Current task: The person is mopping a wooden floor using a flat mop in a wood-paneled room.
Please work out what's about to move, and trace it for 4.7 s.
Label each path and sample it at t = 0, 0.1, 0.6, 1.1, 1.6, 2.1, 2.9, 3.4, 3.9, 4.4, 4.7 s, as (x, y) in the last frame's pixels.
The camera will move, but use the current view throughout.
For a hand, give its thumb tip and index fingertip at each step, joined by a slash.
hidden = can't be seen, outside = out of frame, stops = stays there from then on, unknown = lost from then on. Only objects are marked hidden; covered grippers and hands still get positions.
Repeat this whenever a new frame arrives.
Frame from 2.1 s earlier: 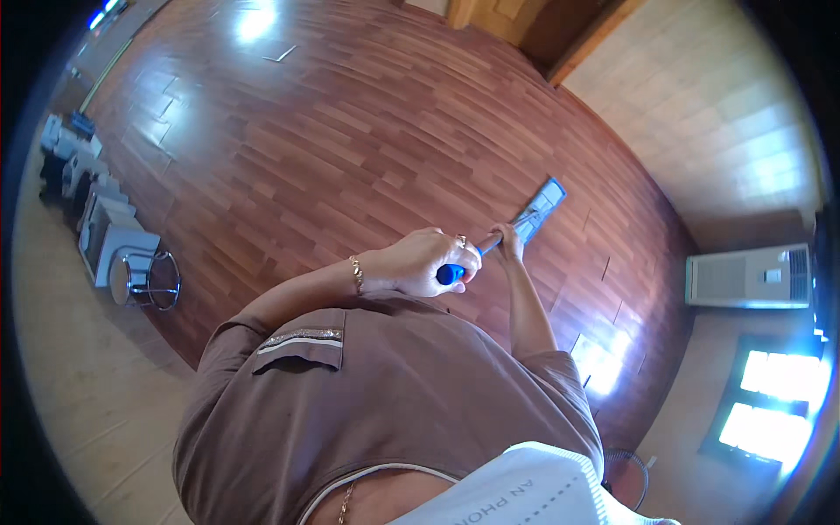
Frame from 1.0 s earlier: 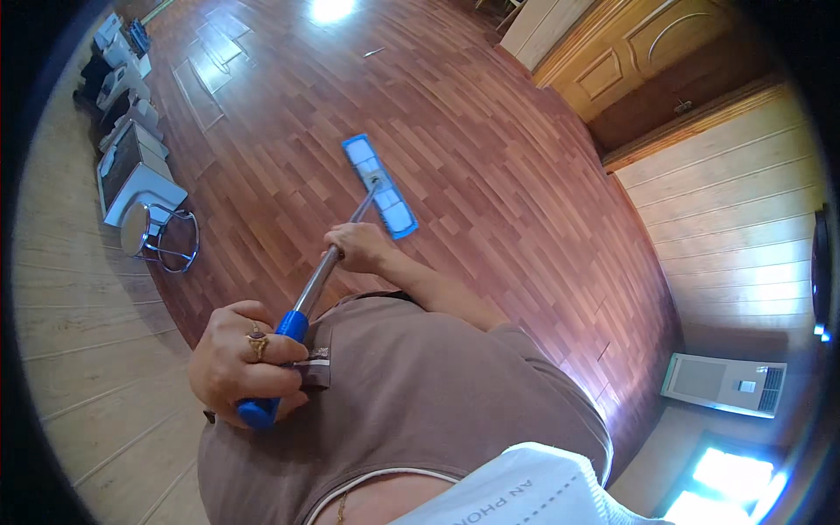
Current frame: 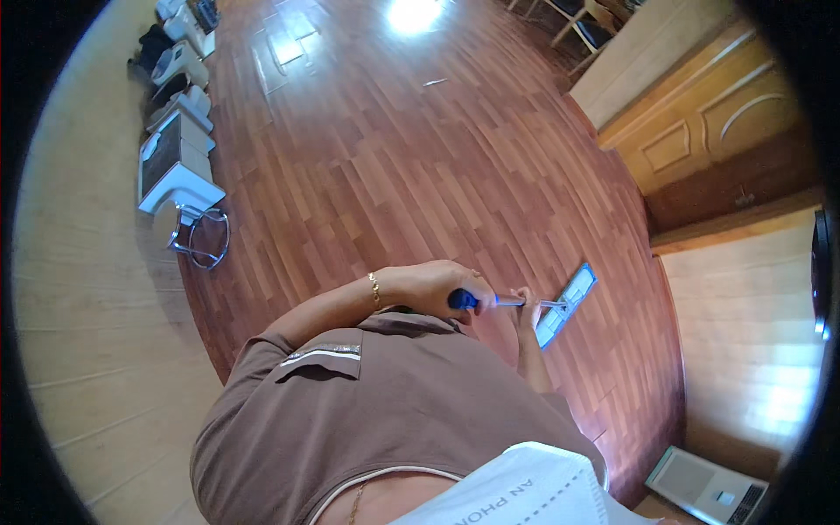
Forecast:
blue flat mop with metal handle: (512, 302) (502, 294) (473, 284) (431, 322) (443, 410) (439, 413) (295, 261) (288, 116) (343, 22) (392, 48) outside
left hand: (464, 322)/(476, 311) (453, 327)/(465, 315) (470, 403)/(474, 396) (538, 433)/(537, 427) outside outside (49, 310)/(50, 273) (167, 49)/(175, 32) outside outside unknown
right hand: (508, 290)/(515, 296) (500, 281)/(508, 286) (449, 262)/(459, 257) (386, 308)/(380, 303) (406, 401)/(399, 399) (393, 361)/(406, 354) (358, 276)/(378, 286) (352, 207)/(363, 224) (373, 119)/(369, 127) (418, 161)/(422, 175) (377, 129)/(391, 149)

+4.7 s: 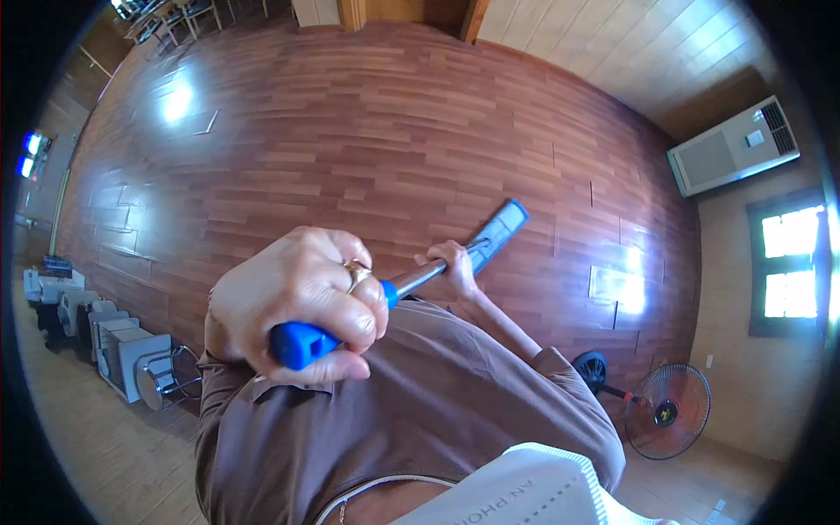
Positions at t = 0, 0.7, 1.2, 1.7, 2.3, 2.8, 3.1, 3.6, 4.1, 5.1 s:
blue flat mop with metal handle: (428, 272) (644, 282) (658, 309) (638, 304) (447, 230) (342, 277) (347, 309) (354, 374) (344, 383) (522, 247)
left hand: (363, 371)/(346, 347) (628, 291)/(625, 283) (632, 308)/(617, 301) (612, 308)/(597, 298) (439, 240)/(424, 234) (346, 276)/(336, 274) (354, 301)/(343, 303) (359, 359)/(350, 360) (335, 377)/(335, 376) (499, 239)/(496, 237)
right hand: (417, 262)/(431, 265) (679, 374)/(689, 325) (732, 357)/(740, 339) (724, 336)/(731, 338) (527, 237)/(529, 238) (396, 282)/(393, 278) (398, 300)/(396, 298) (404, 373)/(396, 371) (393, 370)/(391, 367) (587, 299)/(584, 289)

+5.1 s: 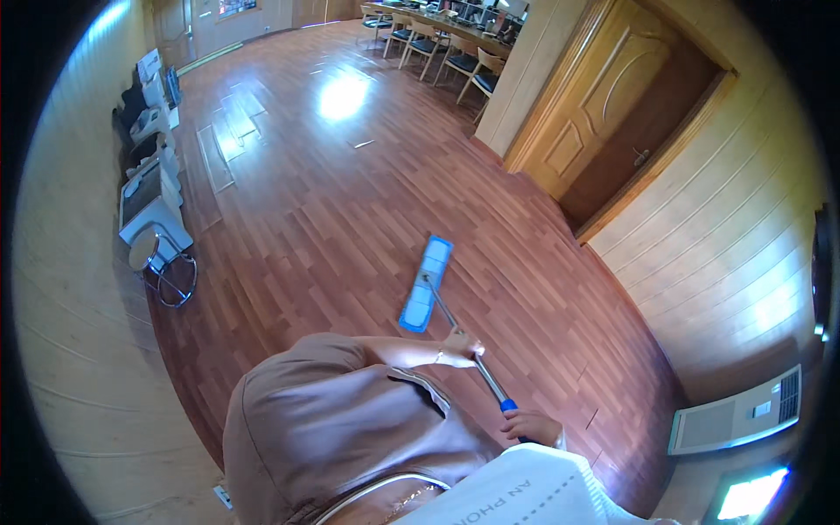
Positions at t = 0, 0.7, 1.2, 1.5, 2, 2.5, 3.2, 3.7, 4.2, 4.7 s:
blue flat mop with metal handle: (482, 367) (498, 400) (315, 405) (247, 429) (229, 434) (261, 443) (271, 455) (322, 407) (480, 443) (502, 504)
left hand: (472, 362)/(470, 358) (485, 390)/(476, 390) (332, 392)/(329, 392) (273, 409)/(270, 412) (245, 413)/(243, 412) (294, 415)/(294, 406) outside (288, 523)/(262, 501) (458, 488)/(460, 472) (494, 514)/(502, 509)
right hand: (505, 447)/(510, 435) (594, 473)/(603, 449) (432, 512)/(383, 477) (311, 518)/(276, 497) (240, 500)/(241, 478) outside/(265, 522) (285, 431)/(284, 427) (323, 395)/(325, 394) (459, 427)/(463, 435) (493, 493)/(490, 501)

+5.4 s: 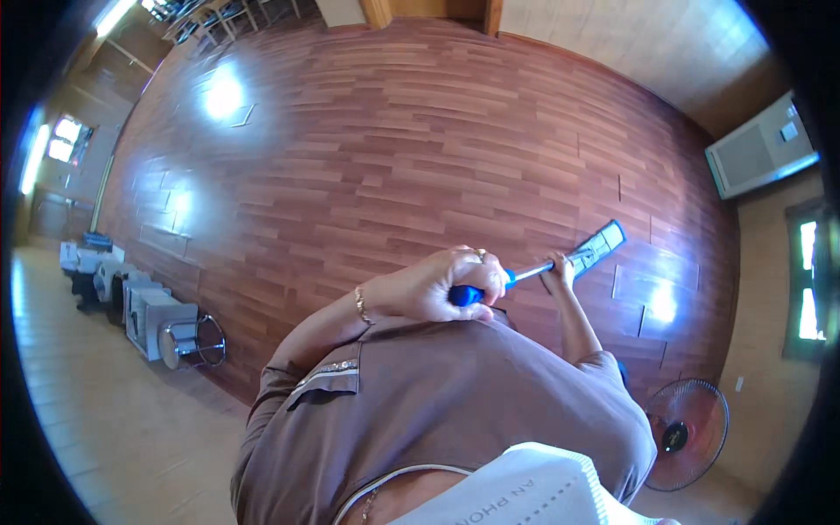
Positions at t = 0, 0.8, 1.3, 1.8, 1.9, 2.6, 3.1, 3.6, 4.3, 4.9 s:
blue flat mop with metal handle: (535, 270) (246, 342) (223, 326) (208, 289) (205, 286) (197, 274) (220, 222) (118, 223) (130, 196) (141, 178)
left hand: (488, 325)/(489, 307) (241, 472)/(213, 459) (189, 455)/(169, 437) (127, 358)/(119, 346) (117, 332)/(112, 323) (104, 302)/(99, 297) (132, 333)/(126, 328) (135, 261)/(129, 266) (144, 222)/(138, 227) (153, 199)/(146, 203)
right hand: (536, 260)/(544, 261) (279, 337)/(282, 324) (266, 313)/(271, 307) (281, 264)/(288, 260) (294, 267)/(298, 263) (301, 262)/(301, 253) (311, 206)/(322, 172) (296, 179)/(300, 143) (322, 188)/(322, 156) (335, 209)/(335, 179)

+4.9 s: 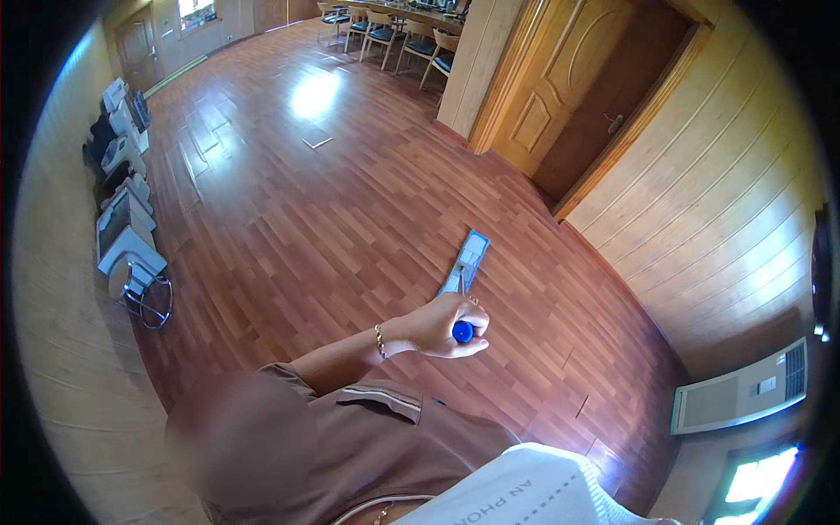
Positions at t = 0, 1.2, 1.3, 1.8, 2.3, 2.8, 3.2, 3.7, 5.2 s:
blue flat mop with metal handle: (463, 286) (463, 294) (469, 293) (489, 310) (449, 297) (297, 322) (291, 333) (429, 325) (398, 203)
left hand: (485, 345)/(467, 336) (490, 367)/(500, 352) (491, 361)/(505, 347) (487, 319)/(483, 311) (446, 313)/(442, 309) (310, 330)/(302, 332) (297, 337)/(290, 342) (431, 341)/(426, 335) (400, 217)/(402, 216)
right hand: (506, 397)/(521, 377) (477, 372)/(500, 345) (482, 358)/(490, 343) (495, 342)/(504, 345) (537, 340)/(541, 327) (363, 341)/(366, 336) (347, 340)/(354, 341) (498, 403)/(498, 376) (416, 214)/(418, 212)

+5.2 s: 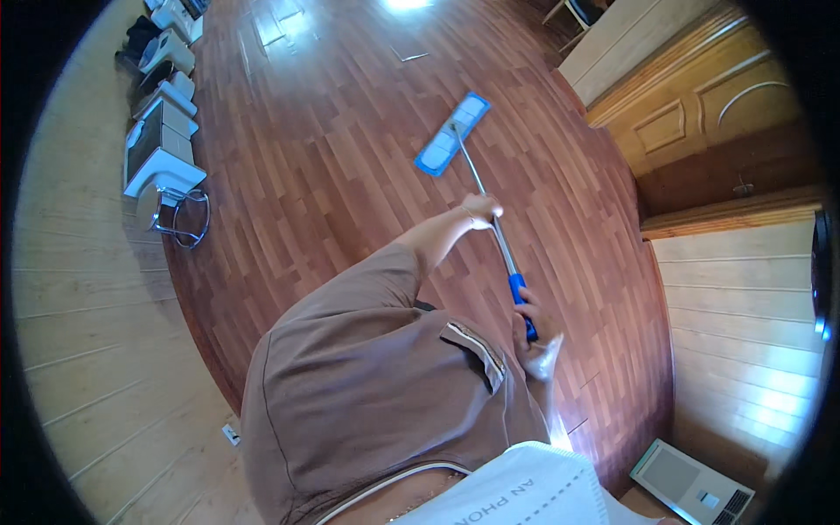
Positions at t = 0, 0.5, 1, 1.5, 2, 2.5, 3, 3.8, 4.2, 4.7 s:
blue flat mop with metal handle: (497, 230) (392, 188) (328, 235) (396, 264) (509, 364) (500, 381) (522, 357) (512, 490) (493, 495) (465, 485)
left hand: (492, 222)/(495, 221) (386, 185)/(389, 182) (334, 224)/(324, 228) (394, 241)/(386, 243) (503, 320)/(495, 317) (483, 486)/(496, 445) (501, 435)/(505, 435) (509, 518)/(510, 514) (499, 518)/(498, 511) outside
right hand: (519, 315)/(523, 311) (424, 252)/(420, 241) (389, 282)/(380, 275) (485, 348)/(484, 334) (506, 482)/(524, 474) (472, 343)/(484, 338) (499, 319)/(502, 315) (504, 466)/(504, 470) (484, 471)/(482, 477) (464, 440)/(467, 448)

